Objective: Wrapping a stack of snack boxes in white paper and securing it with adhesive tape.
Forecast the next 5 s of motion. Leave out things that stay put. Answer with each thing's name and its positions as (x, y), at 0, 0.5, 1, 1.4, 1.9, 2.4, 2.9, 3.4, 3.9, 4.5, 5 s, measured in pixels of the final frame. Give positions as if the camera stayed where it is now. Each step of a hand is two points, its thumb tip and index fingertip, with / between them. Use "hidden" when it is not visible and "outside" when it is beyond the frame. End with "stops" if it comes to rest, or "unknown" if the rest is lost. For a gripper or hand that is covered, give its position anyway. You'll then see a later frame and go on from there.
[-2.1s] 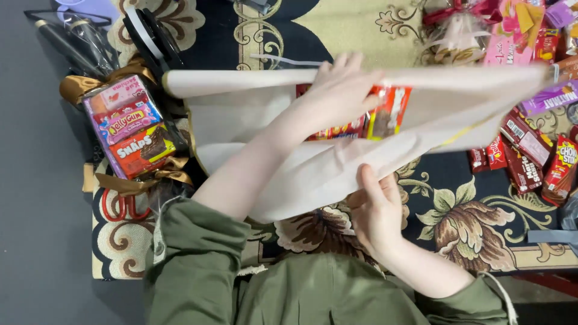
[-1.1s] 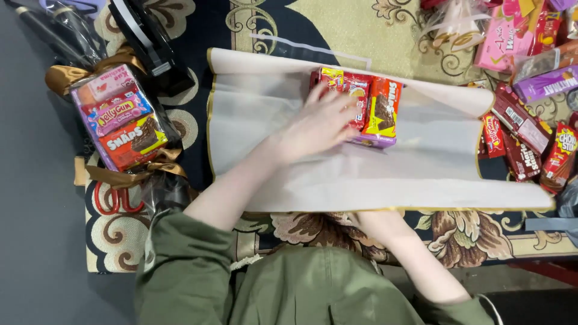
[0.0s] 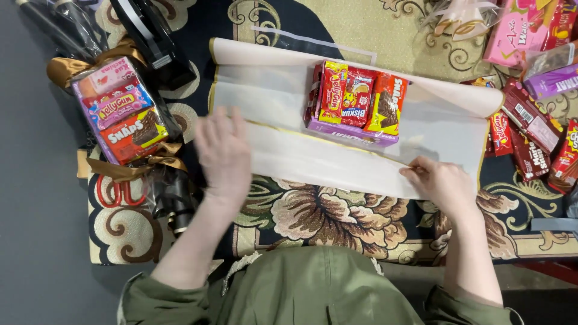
left hand: (226, 131)/(233, 107) (319, 162)/(311, 135) (327, 166)/(311, 136) (325, 166)/(309, 136) (316, 161)/(294, 132) (281, 157)/(252, 133) (274, 156)/(237, 134) (304, 181)/(294, 148) (269, 177)/(281, 157) (271, 147)/(256, 145) (303, 168)/(302, 150)
right hand: (402, 173)/(414, 171) (407, 156)/(423, 158) (364, 183)/(367, 158) (373, 174)/(374, 148) (398, 173)/(404, 143) (417, 168)/(433, 139) (408, 182)/(400, 156) (396, 185)/(399, 154) (398, 181)/(389, 169) (406, 170)/(410, 169) (401, 160)/(402, 157)

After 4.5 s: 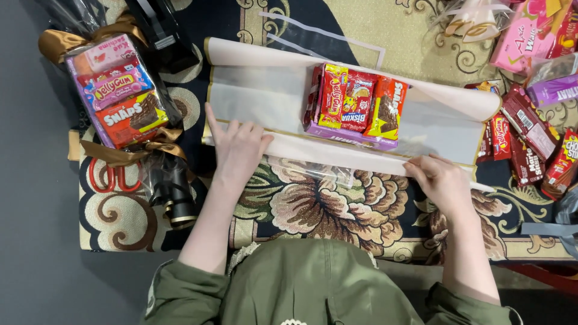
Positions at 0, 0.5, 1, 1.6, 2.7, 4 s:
white wrapping paper with gold trim: (348, 131) (350, 129) (350, 128) (351, 128) (352, 114) (352, 114)
left hand: (273, 137)/(258, 134) (305, 160)/(304, 142) (310, 158)/(311, 134) (303, 158)/(309, 135) (328, 129)/(327, 129) (360, 135)/(363, 136)
right hand: (407, 168)/(411, 167) (403, 158)/(404, 155) (362, 157)/(364, 154) (361, 168)/(363, 160) (374, 140)/(374, 138) (376, 132)/(379, 126)

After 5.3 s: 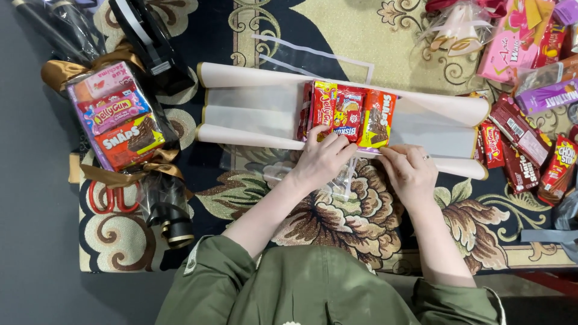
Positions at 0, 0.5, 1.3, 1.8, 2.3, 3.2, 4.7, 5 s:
piece of clear adhesive tape: hidden hidden hidden (159, 57) (167, 78) (178, 82) (380, 122) (393, 118)
left hand: (352, 149)/(355, 148) (352, 149)/(360, 145) (242, 92)/(241, 86) (154, 61)/(162, 76) (167, 91)/(173, 93) (182, 86)/(185, 85) (357, 148)/(382, 124) (357, 147)/(383, 120)
right hand: (381, 154)/(381, 149) (376, 152)/(375, 142) (375, 152)/(379, 140) (376, 153)/(380, 140) (374, 151)/(379, 139) (373, 153)/(376, 141) (380, 125)/(381, 116) (404, 120)/(404, 118)

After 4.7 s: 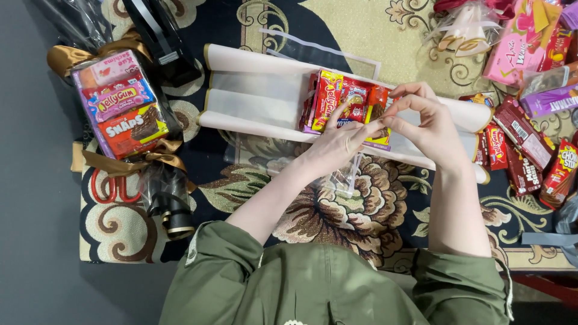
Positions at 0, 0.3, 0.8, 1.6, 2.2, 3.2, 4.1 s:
piece of clear adhesive tape: (384, 118) (397, 115) (377, 130) (372, 136) (367, 141) stops
left hand: (359, 145)/(387, 121) (360, 143)/(388, 116) (362, 146)/(377, 121) (359, 148)/(360, 140) stops
right hand: (384, 121)/(386, 112) (409, 117)/(409, 115) (379, 154)/(430, 124) (369, 150)/(393, 127) (366, 156)/(369, 147) (362, 149)/(369, 142) (372, 136)/(378, 139)

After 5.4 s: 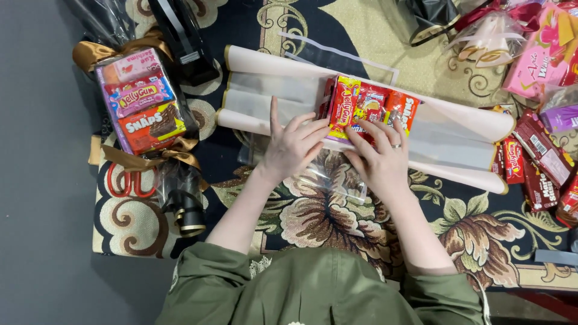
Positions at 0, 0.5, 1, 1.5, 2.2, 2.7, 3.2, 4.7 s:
left hand: (324, 140)/(331, 130) (326, 142)/(326, 134) (320, 138)/(325, 135) (322, 135)/(325, 132) (327, 137)/(324, 133) (328, 134)/(319, 137) (320, 131)/(321, 132) (201, 71)/(205, 76)
right hand: (344, 149)/(348, 129) (341, 147)/(345, 129) (339, 150)/(345, 143) (342, 147)/(348, 140) (343, 143)/(354, 142) (344, 142)/(351, 133) (342, 140)/(345, 137) (345, 139)/(344, 139)

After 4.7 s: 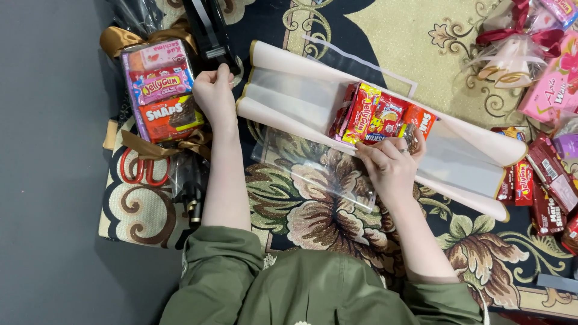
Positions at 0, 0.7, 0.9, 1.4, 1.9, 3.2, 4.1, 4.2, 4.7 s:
piece of clear adhesive tape: (224, 63) (285, 78) (352, 131) (356, 122) (369, 113) (357, 126) (352, 139) (352, 138) (352, 144)
left hand: (224, 68)/(227, 73) (291, 81)/(279, 71) (350, 156)/(357, 128) (342, 144)/(354, 121) (345, 143)/(350, 101) (343, 144)/(359, 109) (343, 144)/(359, 121) (343, 143)/(359, 121) (347, 145)/(353, 139)
right hand: (360, 146)/(359, 147) (360, 146)/(360, 146) (359, 147)/(364, 149) (359, 126)/(361, 106) (387, 125)/(389, 127) (356, 139)/(364, 138) (346, 156)/(356, 150) (351, 150)/(354, 150) (352, 147)/(358, 141)

